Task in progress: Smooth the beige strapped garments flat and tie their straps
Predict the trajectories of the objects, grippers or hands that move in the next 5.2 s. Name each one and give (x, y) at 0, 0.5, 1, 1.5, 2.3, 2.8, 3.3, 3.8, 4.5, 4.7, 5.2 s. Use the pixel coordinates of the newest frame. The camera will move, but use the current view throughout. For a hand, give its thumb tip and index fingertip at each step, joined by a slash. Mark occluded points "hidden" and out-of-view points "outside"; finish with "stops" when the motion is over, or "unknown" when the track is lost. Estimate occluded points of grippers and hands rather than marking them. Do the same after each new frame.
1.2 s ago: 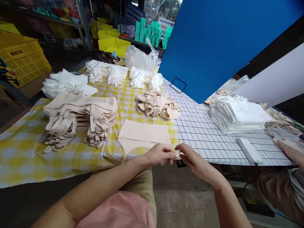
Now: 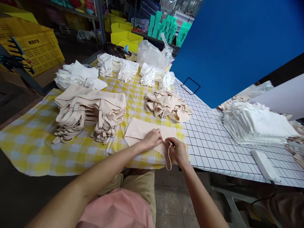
beige strapped garment: (150, 136) (150, 135) (150, 135) (150, 135) (152, 138) (152, 138) (151, 140) (146, 142) (144, 140) (146, 138) (149, 139)
left hand: (162, 141)/(162, 141) (162, 140)/(162, 141) (161, 140)/(162, 142) (161, 140)/(162, 142) (149, 142)/(154, 133) (132, 140)/(134, 129) (137, 152)/(140, 137) (137, 153)/(140, 137) (137, 153)/(140, 137) (137, 147)/(140, 137) (139, 143)/(138, 147)
right hand: (170, 144)/(164, 142) (170, 143)/(164, 141) (170, 142)/(163, 141) (165, 140)/(162, 140) (180, 159)/(178, 153) (168, 140)/(169, 135) (118, 170)/(116, 173) (140, 192)/(135, 188) (159, 147)/(155, 154) (154, 144)/(151, 150) (139, 146)/(139, 149)

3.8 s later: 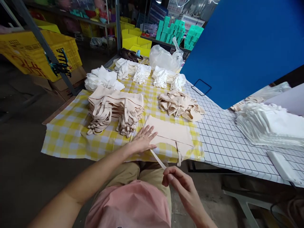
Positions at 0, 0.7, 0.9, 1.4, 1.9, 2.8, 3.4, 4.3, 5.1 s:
left hand: (156, 147)/(157, 133) (155, 147)/(157, 133) (157, 141)/(158, 133) (161, 136)/(160, 140) (157, 135)/(156, 137) (159, 132)/(159, 132) (159, 131)/(158, 132) (149, 129)/(154, 130) (151, 122)/(149, 121)
right hand: (169, 175)/(162, 172) (184, 138)/(179, 144) (178, 136)/(174, 141) (162, 139)/(161, 142) (162, 137)/(160, 139) (162, 129)/(160, 131) (162, 129)/(160, 132) (155, 169)/(156, 157) (189, 130)/(191, 129)

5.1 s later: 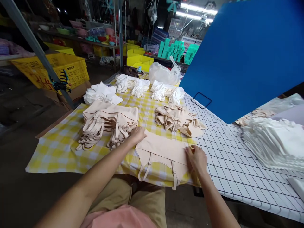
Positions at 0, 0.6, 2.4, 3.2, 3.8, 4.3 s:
beige strapped garment: (163, 151) (170, 136) (107, 131) (115, 112) (112, 112) (112, 112)
left hand: (146, 136)/(143, 136) (152, 123)/(151, 124) (52, 99)/(62, 109) (97, 102)/(97, 105) (97, 99)/(92, 94) (157, 130)/(156, 127)
right hand: (188, 147)/(190, 146) (193, 138)/(194, 139) unknown

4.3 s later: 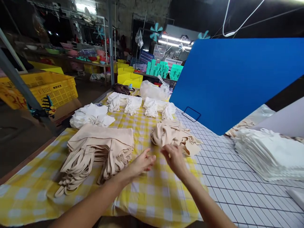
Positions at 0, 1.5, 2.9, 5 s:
beige strapped garment: (161, 136) (151, 187) (163, 193) outside
left hand: (156, 157)/(154, 151) (151, 187)/(146, 185) (161, 187)/(149, 189) (142, 174)/(130, 176)
right hand: (162, 150)/(162, 155) (163, 189)/(158, 184) (192, 174)/(190, 183) (248, 203)/(240, 196)

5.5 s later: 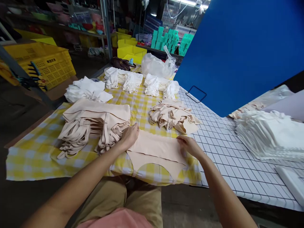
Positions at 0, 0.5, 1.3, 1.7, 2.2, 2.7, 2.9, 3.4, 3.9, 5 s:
left hand: (137, 130)/(138, 129) (146, 149)/(148, 138) (178, 172)/(179, 158) unknown
right hand: (179, 139)/(176, 141) (170, 148)/(167, 139) (168, 188)/(169, 183) (192, 218)/(187, 203) (224, 220)/(214, 211) (235, 196)/(224, 203) (200, 181)/(197, 191) (177, 177)/(178, 185) (176, 162)/(173, 166) (168, 151)/(167, 154)

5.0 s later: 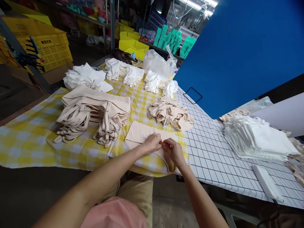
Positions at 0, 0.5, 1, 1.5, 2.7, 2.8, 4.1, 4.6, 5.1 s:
left hand: (161, 145)/(160, 146) (160, 145)/(160, 146) (158, 147)/(161, 148) (132, 142)/(138, 138) (136, 156)/(141, 144) (135, 156)/(141, 144) (140, 143)/(141, 144) (142, 140)/(143, 141) (145, 139)/(142, 139)
right hand: (164, 144)/(162, 147) (164, 144)/(162, 147) (170, 156)/(170, 152) (145, 189)/(143, 183) (161, 149)/(157, 154) (164, 146)/(159, 152) (146, 143)/(145, 145) (146, 138)/(146, 140) (144, 136)/(143, 139)

